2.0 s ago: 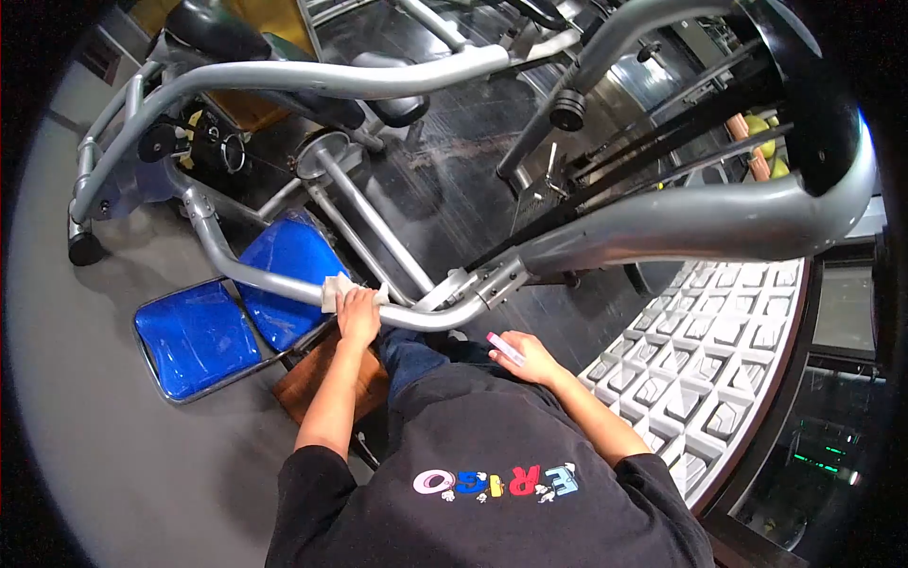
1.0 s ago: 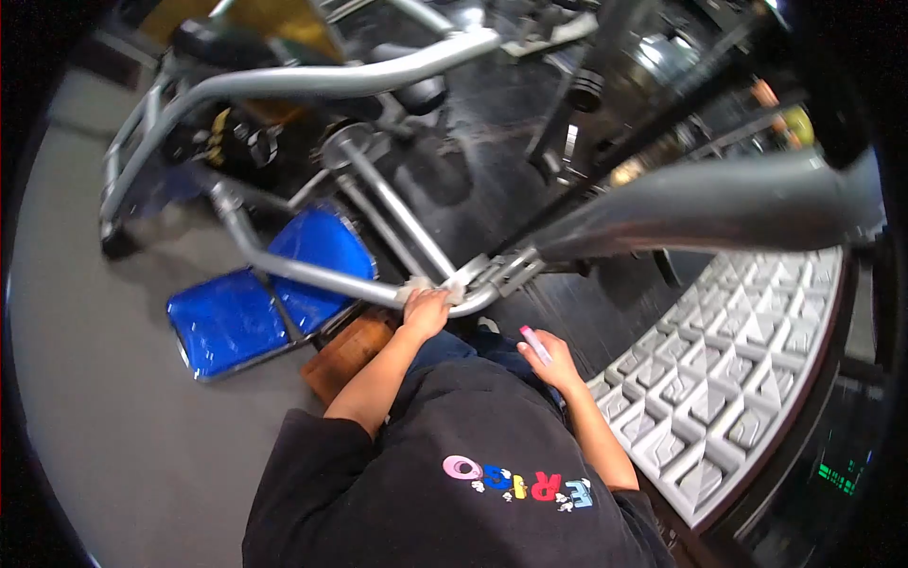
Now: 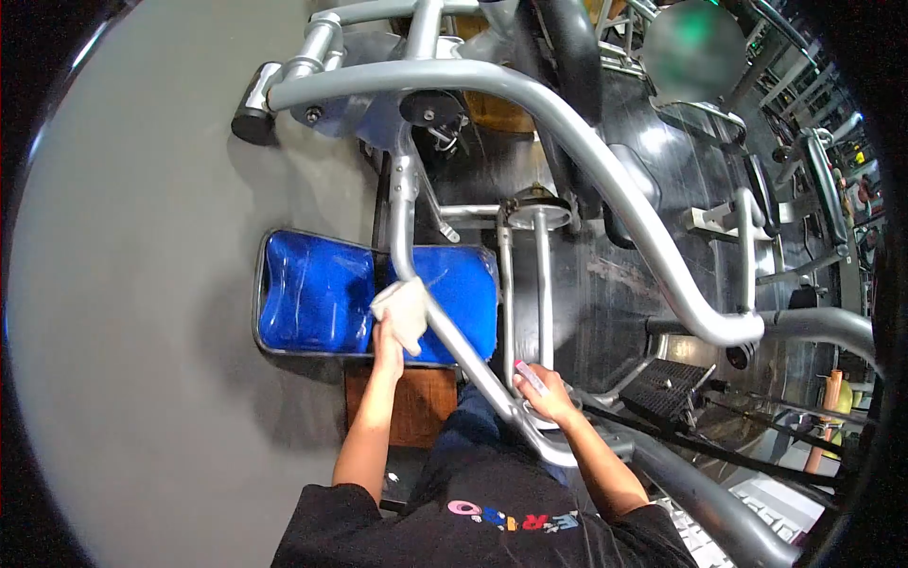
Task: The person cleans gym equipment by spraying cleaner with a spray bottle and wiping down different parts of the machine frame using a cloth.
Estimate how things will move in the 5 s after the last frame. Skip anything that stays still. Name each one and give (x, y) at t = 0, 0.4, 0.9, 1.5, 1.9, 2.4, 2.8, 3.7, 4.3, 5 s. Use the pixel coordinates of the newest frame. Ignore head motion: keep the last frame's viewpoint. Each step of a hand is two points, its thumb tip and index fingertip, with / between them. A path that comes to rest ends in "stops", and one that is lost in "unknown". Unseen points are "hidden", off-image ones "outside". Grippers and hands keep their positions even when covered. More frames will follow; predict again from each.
off-white cleaning cloth: (403, 310) (364, 226) (371, 201) (399, 182) (403, 164) (428, 179) (403, 165) (455, 248) (396, 165) (425, 194)
clear spray bottle with pink nozzle: (532, 378) (449, 236) (433, 216) (447, 209) (463, 201) (476, 182) (474, 204) (471, 210) (464, 219) (476, 226)
left hand: (385, 309)/(402, 304) (355, 225)/(363, 226) (362, 200)/(372, 205) (399, 191)/(393, 179) (413, 179)/(407, 165) (416, 173)/(411, 183) (415, 179)/(413, 166) (449, 244)/(448, 240) (406, 177)/(400, 177) (429, 212)/(424, 210)
right hand: (516, 377)/(523, 378) (435, 234)/(449, 247) (421, 213)/(428, 219) (430, 214)/(442, 210) (443, 213)/(447, 202) (460, 192)/(463, 179) (474, 201)/(474, 192) (469, 211)/(477, 196) (459, 215)/(477, 206) (484, 219)/(490, 217)

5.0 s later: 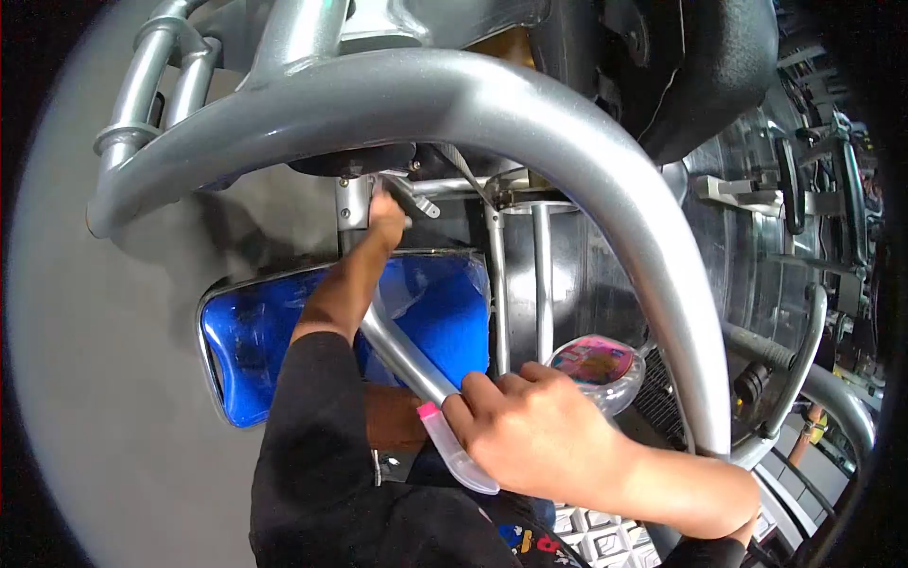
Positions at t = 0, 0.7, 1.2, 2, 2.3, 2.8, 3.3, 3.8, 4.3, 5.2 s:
off-white cleaning cloth: (387, 199) (359, 182) (279, 218) (174, 220) (214, 205) (159, 246) (186, 212) (185, 218) (342, 187) (460, 451)
clear spray bottle with pink nozzle: (463, 449) (452, 483) (471, 399) (320, 283) (436, 346) (530, 392) (515, 394) (505, 430) (551, 462) (517, 507)
left hand: (395, 225)/(389, 218) (360, 198)/(360, 183) (263, 242)/(283, 224) (184, 219)/(209, 192) (219, 214)/(240, 184) (142, 286)/(141, 234) (201, 203)/(221, 183) (183, 233)/(202, 208) (319, 179)/(331, 174) (441, 445)/(454, 435)
right hand: (476, 430)/(484, 420) (461, 462)/(464, 456) (445, 404)/(444, 378) (298, 290)/(315, 284) (408, 347)/(431, 348) (505, 388)/(518, 391) (488, 396)/(503, 390) (480, 432)/(492, 418) (529, 461)/(542, 457) (496, 513)/(509, 500)

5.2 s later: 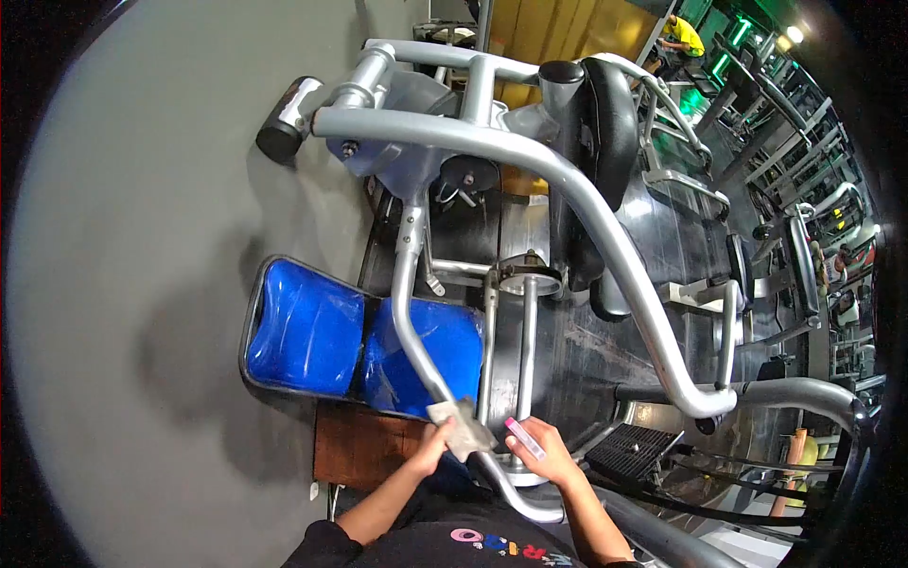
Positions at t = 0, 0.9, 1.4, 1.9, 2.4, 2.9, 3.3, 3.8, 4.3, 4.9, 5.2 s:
off-white cleaning cloth: (463, 429) (462, 539) (500, 558) (484, 542) (513, 492) (501, 465) (514, 415) (509, 380) (505, 388) (539, 347) (531, 438)
clear spray bottle with pink nozzle: (525, 439) (526, 561) outside outside (588, 513) (569, 447) (556, 447) (567, 453) (568, 490) (555, 489) (554, 489)
left hand: (449, 417)/(458, 418) (452, 541)/(455, 527) (496, 559)/(499, 547) (485, 540)/(484, 532) (509, 495)/(507, 487) (496, 466)/(495, 460) (517, 415)/(514, 417) (509, 371)/(508, 374) (509, 378)/(505, 383) (536, 360)/(535, 351) (526, 454)/(527, 451)
right hand: (508, 441)/(516, 438) (512, 567)/(520, 560) outside outside (580, 513)/(581, 510) (563, 445)/(567, 453) (554, 445)/(556, 451) (562, 453)/(566, 451) (556, 489)/(568, 480) (543, 489)/(558, 480) (542, 489)/(557, 480)

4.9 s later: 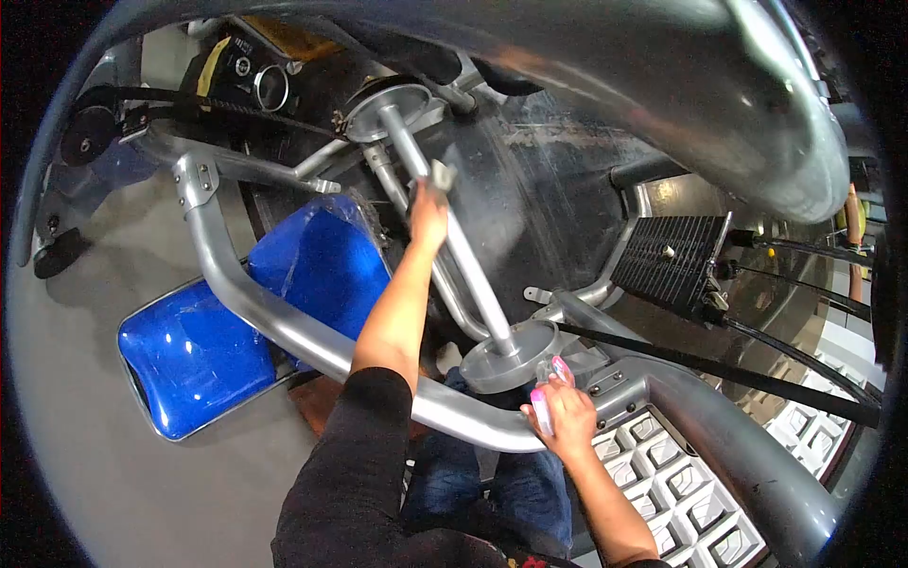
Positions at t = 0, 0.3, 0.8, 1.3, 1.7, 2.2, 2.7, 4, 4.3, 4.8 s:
off-white cleaning cloth: (437, 182) (506, 307) (494, 275) (475, 333) (532, 333) (486, 481) outside outside (704, 553) (729, 521)
clear spray bottle with pink nozzle: (545, 403) (544, 403) (544, 405) (543, 405) (542, 405) (549, 406) (613, 558) (673, 555) (690, 543) (717, 523)
left hand: (442, 202)/(437, 190) (509, 334)/(510, 327) (490, 292)/(487, 286) (479, 344)/(473, 340) (522, 335)/(523, 334) (457, 501)/(468, 472) outside outside/(660, 563) outside/(699, 549) (724, 534)/(723, 518)
right hand: (525, 409)/(543, 386) (523, 410)/(542, 387) (525, 410)/(543, 386) (525, 410)/(544, 385) (527, 410)/(545, 389) (546, 407)/(558, 387) outside/(604, 547) (667, 563)/(672, 549) (684, 551)/(690, 538) (714, 530)/(717, 514)

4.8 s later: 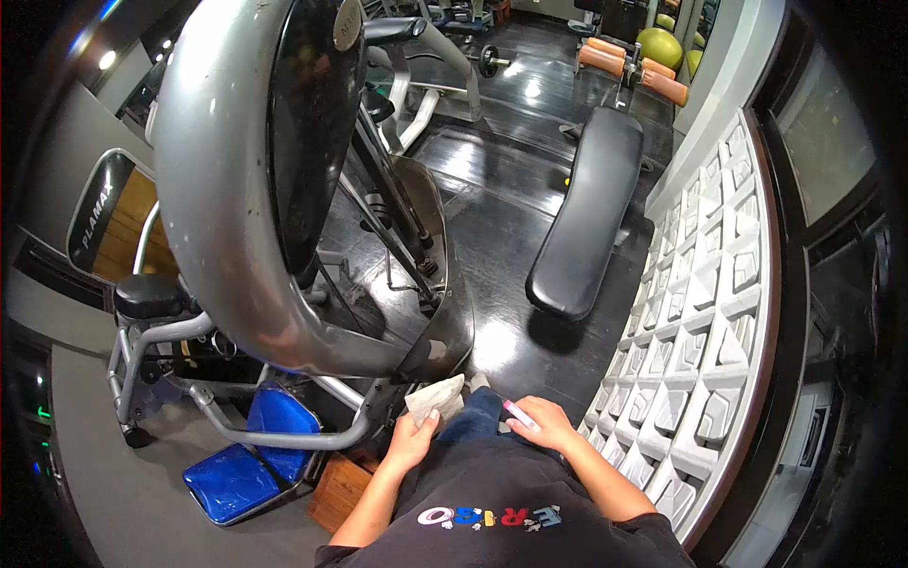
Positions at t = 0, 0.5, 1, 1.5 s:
off-white cleaning cloth: (436, 400) (436, 328) (435, 258) (420, 296)
clear spray bottle with pink nozzle: (521, 416) (500, 307) (482, 216) (466, 227)
left hand: (435, 412)/(440, 403) (431, 336)/(438, 330) (430, 270)/(434, 266) (424, 309)/(420, 301)
right hand: (510, 423)/(515, 410) (485, 312)/(489, 304) (475, 222)/(474, 220) (464, 235)/(462, 232)

